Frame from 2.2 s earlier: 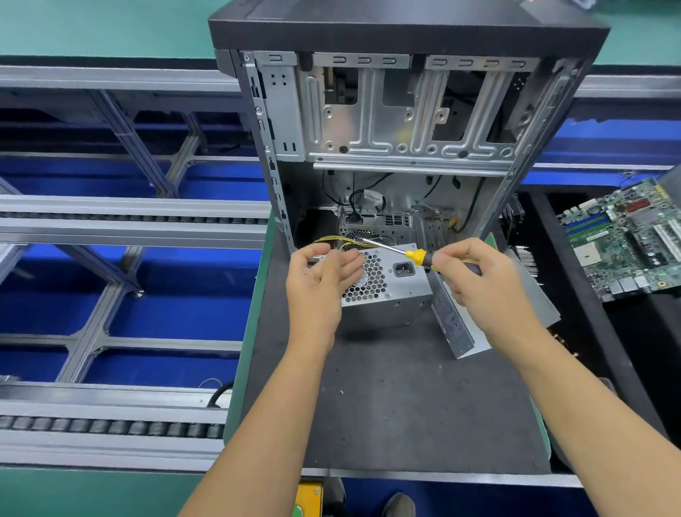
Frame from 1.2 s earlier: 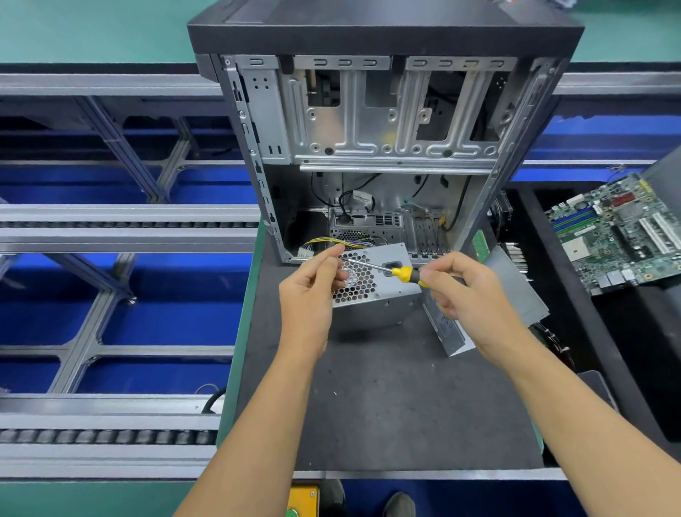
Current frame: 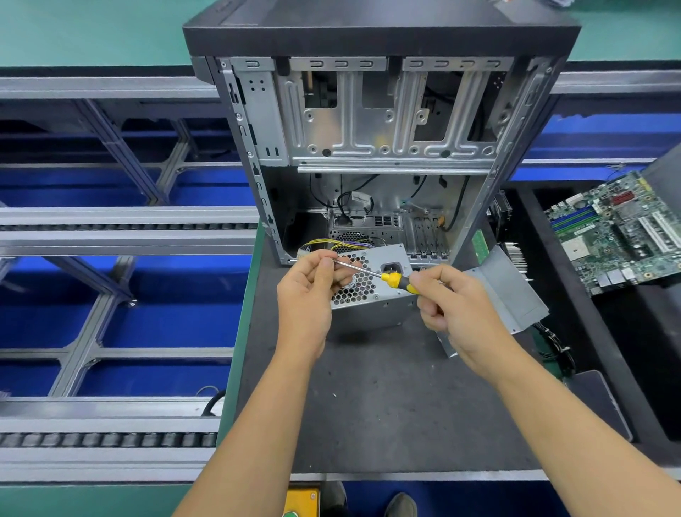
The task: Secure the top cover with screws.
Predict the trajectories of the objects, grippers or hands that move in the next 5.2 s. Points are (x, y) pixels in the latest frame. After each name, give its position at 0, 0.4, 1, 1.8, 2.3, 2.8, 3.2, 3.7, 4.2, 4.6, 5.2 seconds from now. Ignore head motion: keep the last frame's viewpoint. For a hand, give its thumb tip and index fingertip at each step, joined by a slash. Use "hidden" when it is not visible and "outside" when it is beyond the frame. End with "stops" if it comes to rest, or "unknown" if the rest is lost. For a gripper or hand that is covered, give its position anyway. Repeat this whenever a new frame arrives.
yellow and black screwdriver: (394, 279) (396, 267) (413, 254) (373, 270) (343, 271) (316, 276) (323, 274) (329, 277) (327, 269) (313, 277) (318, 276)
small silver screw: (334, 260) (336, 261) (350, 262) (326, 306) (320, 307) (316, 311) hidden hidden hidden hidden hidden
left hand: (325, 260)/(339, 258) (328, 261)/(340, 257) (282, 247)/(315, 261) (260, 250)/(299, 272) (259, 251)/(302, 272) (262, 259)/(287, 273) (328, 312)/(324, 290) (332, 309)/(326, 288) stops
right hand: (409, 274)/(413, 287) (411, 264)/(411, 268) (429, 240)/(423, 249) (373, 257)/(385, 265) (339, 269)/(339, 237) (304, 257)/(314, 241) (292, 258)/(330, 239) (308, 254)/(349, 251) (310, 244)/(344, 245) (322, 266)/(341, 254) (318, 261)/(337, 262)

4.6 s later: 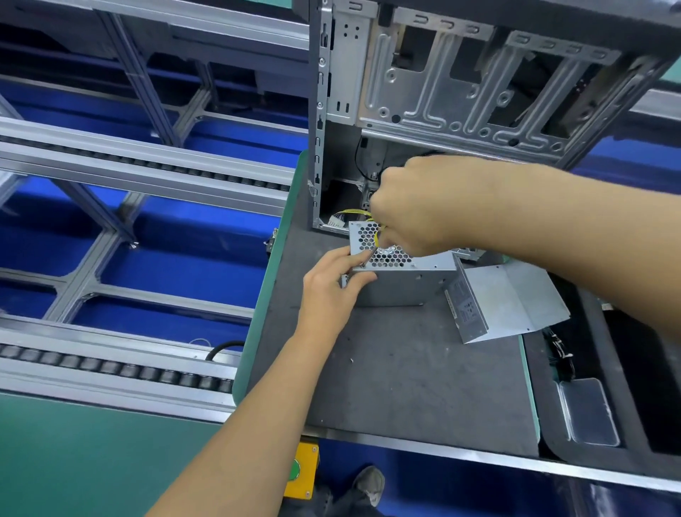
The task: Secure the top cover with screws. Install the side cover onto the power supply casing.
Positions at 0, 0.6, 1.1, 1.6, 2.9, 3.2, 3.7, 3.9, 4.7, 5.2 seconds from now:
yellow and black screwdriver: (378, 238) (377, 239) (378, 233) (389, 236) (470, 252) (483, 364) (472, 377) stops
power supply unit with fan grille and cables: (401, 264) (401, 264) (401, 264) (401, 264) (415, 267) (417, 269) (403, 286) (402, 286) (413, 279) (427, 295)
grey U-shaped metal cover: (504, 302) (504, 302) (504, 302) (504, 302) (504, 302) (504, 302) (504, 302) (504, 302) (526, 287) (519, 266)
left hand: (369, 274)/(363, 251) (369, 274)/(362, 253) (368, 273)/(362, 252) (372, 278)/(365, 254) (378, 282)/(377, 223) (403, 286)/(407, 217) (358, 339)/(380, 296) (351, 333)/(380, 312) (355, 301)/(343, 291) (343, 265)/(341, 257)
right hand: (384, 229)/(415, 219) (379, 225)/(400, 228) (384, 226)/(408, 217) (412, 217)/(404, 220) (475, 252)/(478, 265) (488, 371)/(486, 372) (471, 396)/(476, 385) (466, 395)/(473, 381) (494, 300)/(503, 321) (585, 280)/(560, 265)

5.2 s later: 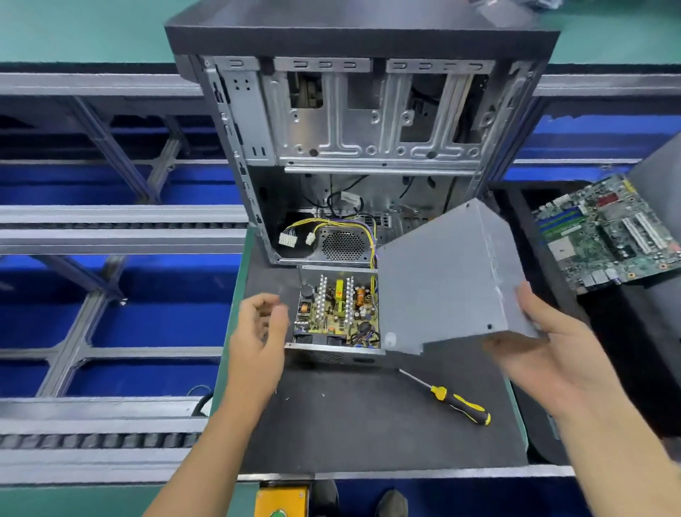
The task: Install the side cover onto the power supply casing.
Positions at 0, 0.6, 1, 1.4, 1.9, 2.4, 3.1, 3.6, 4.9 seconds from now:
grey U-shaped metal cover: (452, 277) (352, 270) (325, 275) (321, 271) (357, 272) (340, 281) (336, 291) (337, 284) (328, 308)
left hand: (281, 306)/(282, 297) (306, 273)/(310, 286) (273, 289)/(286, 283) (275, 284)/(284, 283) (318, 262)/(321, 272) (297, 280)/(301, 288) (292, 297)/(301, 298) (292, 284)/(303, 294) (302, 287)/(297, 301)
right hand: (512, 283)/(489, 271) (406, 282)/(392, 303) (389, 282)/(380, 281) (397, 270)/(382, 278) (388, 280)/(381, 298) (369, 285)/(367, 298) (365, 292)/(362, 297) (375, 280)/(383, 315) (379, 299)/(375, 312)

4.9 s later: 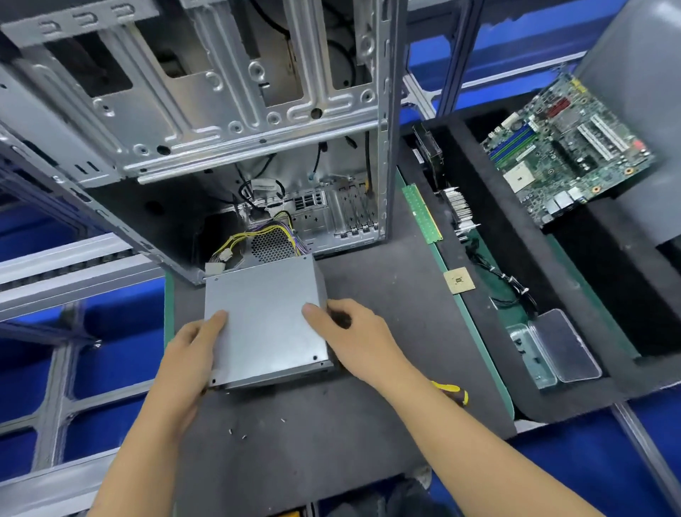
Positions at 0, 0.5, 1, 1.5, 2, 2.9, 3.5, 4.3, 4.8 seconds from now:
grey U-shaped metal cover: (266, 322) (269, 322) (269, 322) (272, 321) (273, 319) (278, 321) (280, 325) (276, 323) (266, 324)
left hand: (223, 310)/(229, 322) (221, 307)/(232, 325) (219, 309)/(233, 323) (198, 316)/(222, 322) (278, 372)/(254, 335) (208, 361)/(213, 331) (234, 308)/(233, 286) (233, 296)/(236, 283) (207, 307)/(205, 279)
right hand: (308, 305)/(317, 314) (312, 305)/(346, 334) (312, 307)/(316, 325) (275, 240)/(316, 253) (211, 258)/(264, 276) (323, 275)/(313, 289) (305, 281)/(301, 259) (305, 275)/(300, 272) (267, 420)/(276, 404)

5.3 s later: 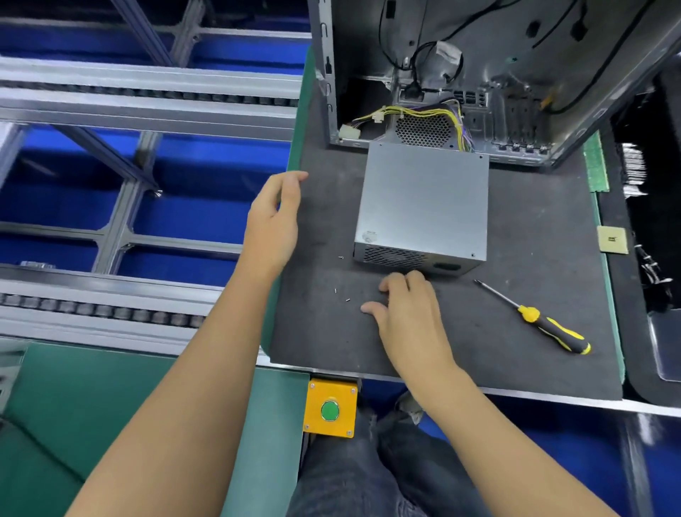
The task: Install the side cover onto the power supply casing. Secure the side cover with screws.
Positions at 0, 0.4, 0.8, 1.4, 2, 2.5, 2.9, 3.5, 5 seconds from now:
yellow and black screwdriver: (531, 316) (531, 316) (531, 316) (531, 316) (531, 316) (560, 312) (650, 260) outside outside
small silver screw: (348, 300) (345, 300) (443, 253) (473, 254) (470, 256) (472, 254) stops
left hand: (291, 174)/(311, 176) (282, 196)/(304, 197) (332, 203)/(338, 194) (439, 246)/(432, 226) (449, 252)/(447, 231) (468, 249)/(468, 249) stops
right hand: (368, 302)/(383, 291) (351, 299)/(354, 300) (446, 258)/(443, 248) (477, 254)/(475, 253) (478, 256)/(473, 252) (521, 320)/(549, 301) (608, 282)/(618, 270) (615, 194)/(621, 212) (522, 189)/(549, 186)

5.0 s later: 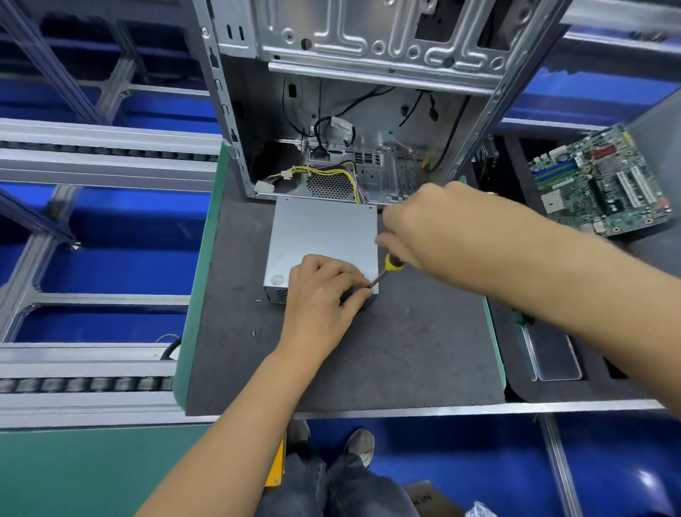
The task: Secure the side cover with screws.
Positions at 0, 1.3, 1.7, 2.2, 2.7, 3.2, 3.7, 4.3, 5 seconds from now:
yellow and black screwdriver: (395, 261) (367, 266) (373, 271) (379, 265) (368, 261) (368, 237) (370, 224) (382, 226) (356, 255)
small silver screw: (254, 333) (254, 333) (256, 329) (270, 277) (244, 254) (285, 192) hidden hidden hidden
left hand: (365, 287)/(363, 285) (237, 344)/(233, 330) (252, 332)/(251, 330) (265, 281)/(268, 273) (237, 255)/(240, 250) (281, 193)/(286, 192) (293, 185)/(291, 189) (302, 189)/(306, 184) (263, 208)/(263, 215)
right hand: (378, 237)/(399, 233) (376, 243)/(375, 243) (369, 241)/(397, 243) (378, 265)/(383, 253) (370, 250)/(397, 245) (376, 246)/(398, 240) (366, 246)/(392, 237) (373, 246)/(388, 235) (359, 263)/(390, 241)

